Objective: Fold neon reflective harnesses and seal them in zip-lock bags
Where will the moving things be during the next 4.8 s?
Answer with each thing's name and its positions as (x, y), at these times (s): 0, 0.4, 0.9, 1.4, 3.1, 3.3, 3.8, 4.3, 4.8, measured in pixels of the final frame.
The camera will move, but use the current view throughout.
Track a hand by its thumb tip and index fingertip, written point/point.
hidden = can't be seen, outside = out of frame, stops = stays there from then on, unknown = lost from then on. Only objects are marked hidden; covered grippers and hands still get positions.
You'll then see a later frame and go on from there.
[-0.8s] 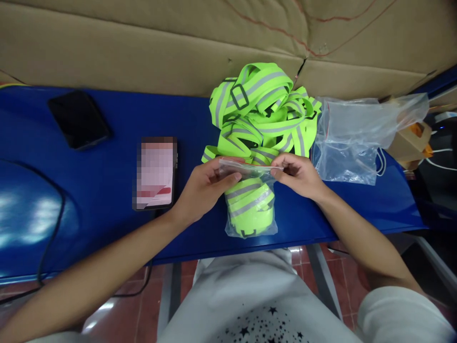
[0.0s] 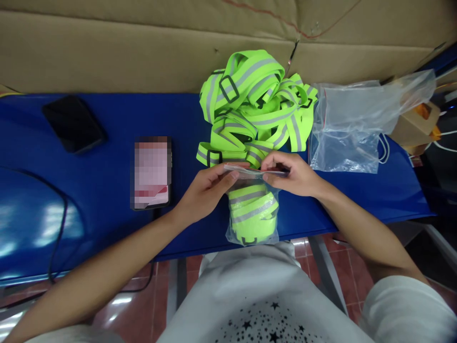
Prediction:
zip-lock bag with folded neon harness: (253, 210) (256, 215) (256, 217) (257, 226) (5, 202) outside stops
neon reflective harness: (234, 143) (234, 143) (234, 143) (234, 143) (234, 143) (234, 143) (244, 146) (258, 196) (248, 216)
left hand: (243, 174)/(249, 168) (248, 179)/(256, 173) (246, 181)/(253, 181) (247, 186)/(249, 192) outside (48, 161)/outside (231, 155)/(233, 131) (218, 192)/(235, 171) (221, 172)/(227, 131)
right hand: (263, 177)/(266, 176) (261, 179)/(263, 179) (256, 184)/(261, 185) (249, 193)/(254, 191) (254, 184)/(262, 188) (253, 184)/(262, 187) (257, 179)/(264, 183) (270, 179)/(301, 143) (261, 173)/(258, 177)

